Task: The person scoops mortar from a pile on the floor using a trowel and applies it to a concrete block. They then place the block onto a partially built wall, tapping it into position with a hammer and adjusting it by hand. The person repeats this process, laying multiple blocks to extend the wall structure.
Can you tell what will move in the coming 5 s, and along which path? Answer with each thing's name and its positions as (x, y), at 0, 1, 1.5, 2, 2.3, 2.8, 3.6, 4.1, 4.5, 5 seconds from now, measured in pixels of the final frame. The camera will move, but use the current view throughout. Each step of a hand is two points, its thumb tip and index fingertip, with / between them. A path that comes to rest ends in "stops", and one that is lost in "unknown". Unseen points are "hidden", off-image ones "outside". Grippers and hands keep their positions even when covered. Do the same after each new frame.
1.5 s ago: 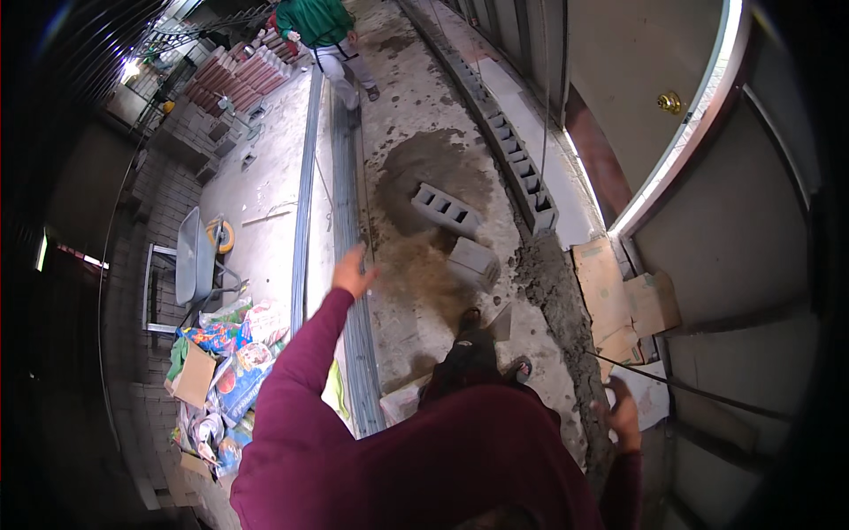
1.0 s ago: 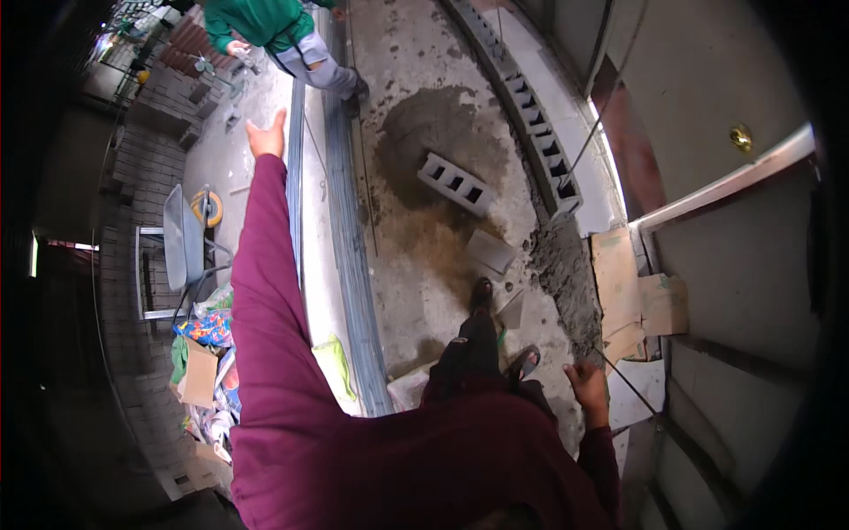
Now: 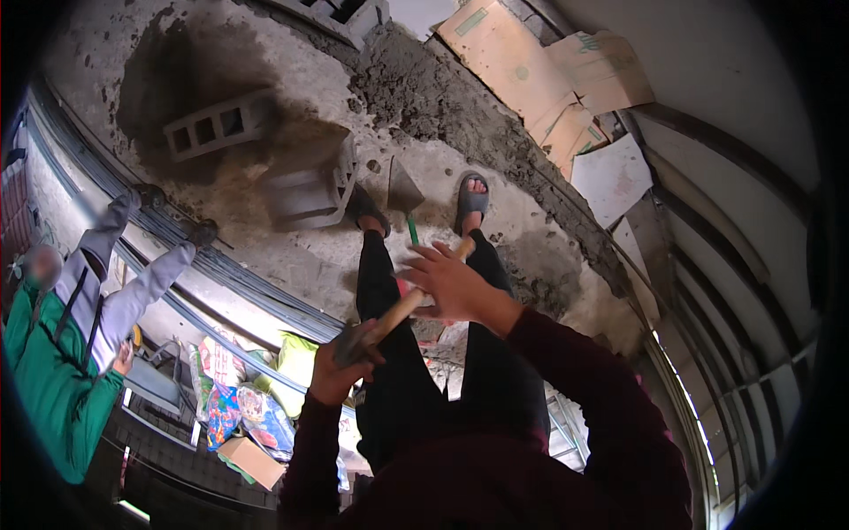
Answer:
wooden-handled claw hammer: (395, 313) (389, 140) (392, 111) (469, 86) (383, 140) (438, 109) (411, 161) (411, 115) (478, 73) (418, 104)
short gray hollow concrete block: (309, 180) (318, 176) (318, 176) (319, 177) (319, 178) (323, 174) (323, 181) (323, 177) stops
left hand: (367, 365)/(371, 327) (307, 163)/(295, 151) stops
right hand: (416, 308)/(400, 272) (414, 127)/(410, 117) (439, 130)/(440, 122) (493, 109)/(499, 108) (432, 135)/(428, 124) (475, 128)/(476, 121) (444, 136)/(438, 128) (456, 126)/(456, 119) (496, 96)/(504, 97) (443, 100)/(440, 94)

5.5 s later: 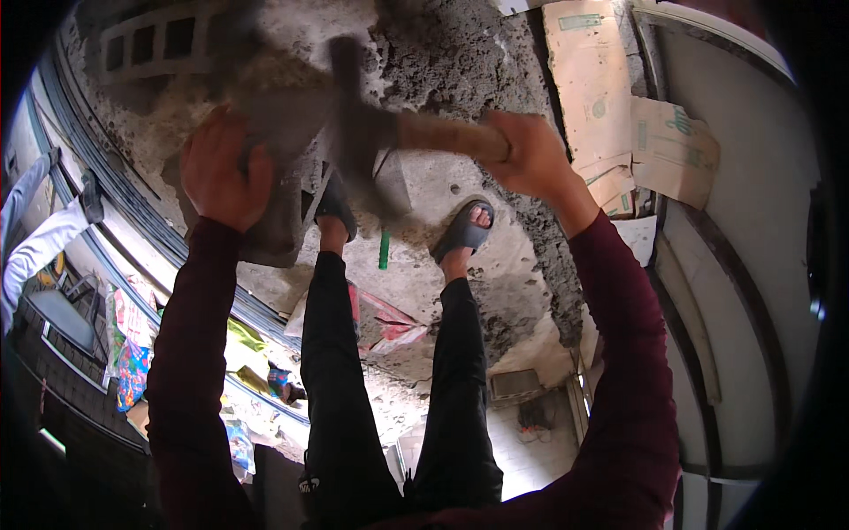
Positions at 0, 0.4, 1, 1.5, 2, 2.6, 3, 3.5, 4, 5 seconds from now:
wooden-handled claw hammer: (418, 132) (517, 85) (539, 84) (544, 103) (519, 127) (522, 122) (493, 173) (526, 160) (522, 163) (480, 181)
short gray hollow concrete block: (281, 170) (284, 166) (284, 166) (293, 163) (295, 163) (296, 167) (295, 165) (300, 163) (301, 163) (293, 172)
left hand: (253, 148)/(250, 118) (260, 146)/(256, 117) (261, 146)/(256, 114) (260, 138)/(255, 113) (252, 137)/(252, 111) (249, 141)/(250, 111) (248, 143)/(248, 115) (238, 140)/(240, 109) (236, 139)/(240, 109) (248, 139)/(247, 114)
right hand: (481, 145)/(483, 128) (538, 124)/(543, 120) (550, 117)/(555, 116) (556, 136)/(562, 134) (539, 137)/(539, 127) (541, 138)/(542, 130) (507, 217)/(514, 211) (543, 188)/(549, 187) (547, 177)/(553, 171) (510, 219)/(516, 209)

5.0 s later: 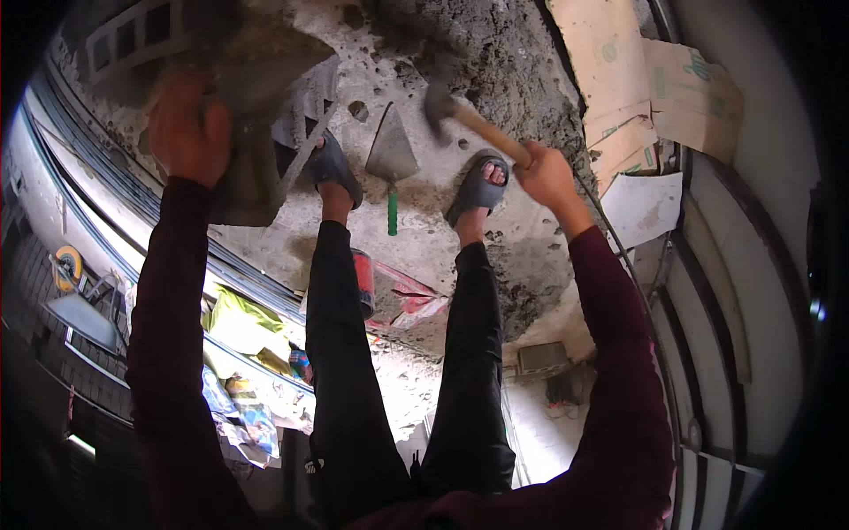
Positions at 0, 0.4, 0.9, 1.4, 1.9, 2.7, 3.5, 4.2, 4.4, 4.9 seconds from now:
wooden-handled claw hammer: (480, 129) (540, 107) (512, 158) (476, 129) (512, 114) (466, 139) (498, 174) (559, 97) (521, 97) (513, 89)
right hand: (518, 167)/(523, 157) (562, 137)/(567, 135) (533, 138)/(539, 122) (525, 170)/(526, 155) (538, 151)/(545, 147) (518, 170)/(522, 152) (522, 140)/(527, 125) (572, 135)/(577, 133) (540, 141)/(545, 136) (530, 134)/(535, 130)

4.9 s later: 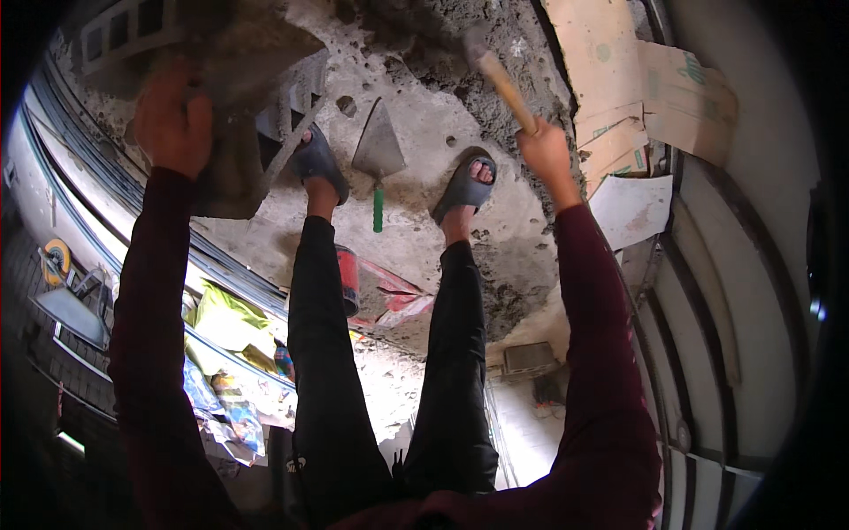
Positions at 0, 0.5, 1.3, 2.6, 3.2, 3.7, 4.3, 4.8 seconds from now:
wooden-handled claw hammer: (504, 87) (556, 116) (488, 116) (525, 120) (509, 96) (528, 75) (425, 175) (422, 210)
short gray hollow concrete block: (255, 119) (256, 118) (254, 121) (248, 122) (248, 122) (240, 126) (248, 129) (241, 131)
left hand: (197, 96)/(196, 72) (200, 92)/(202, 69) (191, 94)/(190, 63) (196, 96)/(194, 74) (197, 95)/(196, 72) (206, 97)/(200, 74) (228, 87)/(216, 78) (169, 103)/(189, 101)
right hand: (520, 132)/(526, 128) (557, 156)/(561, 154) (526, 163)/(533, 155) (546, 157)/(552, 154) (527, 135)/(534, 135) (533, 119)/(541, 121) (412, 193)/(418, 203) (407, 238)/(413, 247)

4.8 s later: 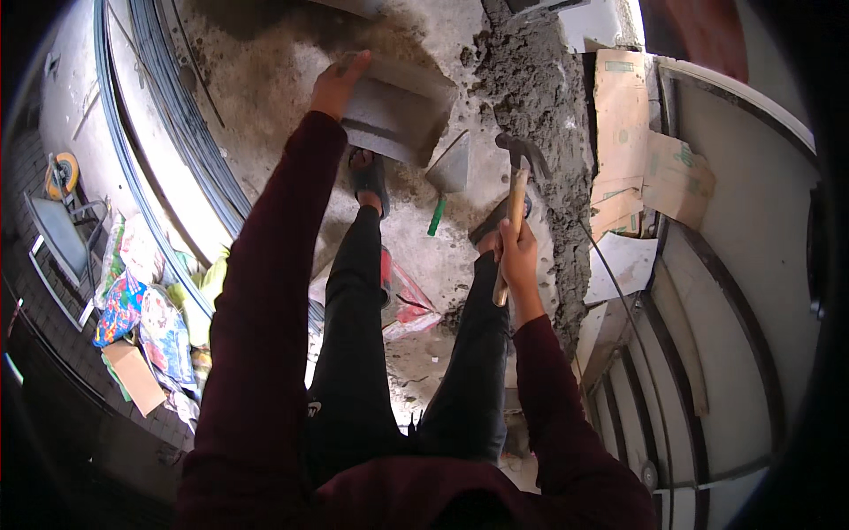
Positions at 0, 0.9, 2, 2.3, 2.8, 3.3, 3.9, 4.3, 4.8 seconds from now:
wooden-handled claw hammer: (515, 205) (457, 157) (464, 185) (465, 195) (456, 199) (455, 217) (487, 237) (441, 276) (440, 224)
short gray hollow concrete block: (395, 111) (379, 162) (381, 164) (380, 165) (374, 163) (371, 167) (367, 163) (391, 111) (380, 103)
left hand: (359, 59)/(350, 69) (341, 194)/(336, 183) (334, 194)/(326, 182) (324, 195)/(319, 182) (313, 183)/(307, 174) (307, 174)/(317, 174) (309, 156)/(315, 153) (349, 57)/(345, 68) (339, 45)/(334, 61)
right hand: (502, 221)/(500, 231) (454, 183)/(468, 177) (446, 216)/(460, 209) (452, 215)/(465, 217) (438, 222)/(449, 224) (442, 249)/(452, 245) (464, 263)/(475, 246) (448, 304)/(462, 279) (462, 249)/(469, 251)

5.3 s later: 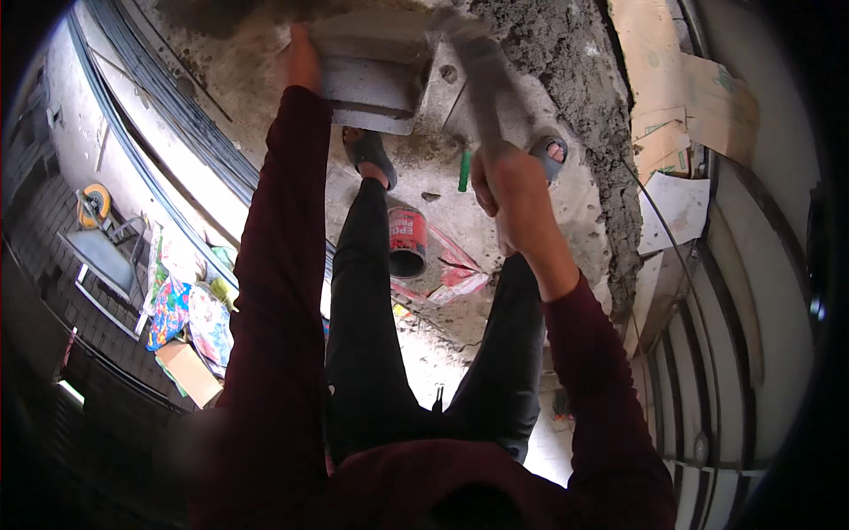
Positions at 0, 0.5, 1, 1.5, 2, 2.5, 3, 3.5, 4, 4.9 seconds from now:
wooden-handled claw hammer: (491, 130) (492, 162) (509, 146) (521, 159) (474, 137) (469, 142) (461, 143) (466, 135) (475, 103) (463, 165)
short gray hollow concrete block: (371, 72) (369, 74) (363, 80) (364, 82) (373, 97) (379, 115) (379, 117) (378, 114) (373, 115) (366, 107)
left hand: (298, 23)/(310, 40) (295, 31)/(310, 48) (290, 46)/(306, 56) (292, 57)/(311, 63) (297, 103)/(311, 101) (308, 138)/(323, 137) (313, 140)/(325, 143) (309, 141)/(324, 133) (302, 143)/(318, 134) (291, 121)/(307, 115)
right hand: (490, 154)/(484, 178) (508, 173)/(474, 201) (538, 153)/(477, 177) (537, 176)/(470, 192) (465, 125)/(471, 146) (466, 145)/(483, 155) (458, 145)/(477, 153) (463, 138)/(482, 148) (460, 109)/(474, 121) (451, 172)/(460, 176)

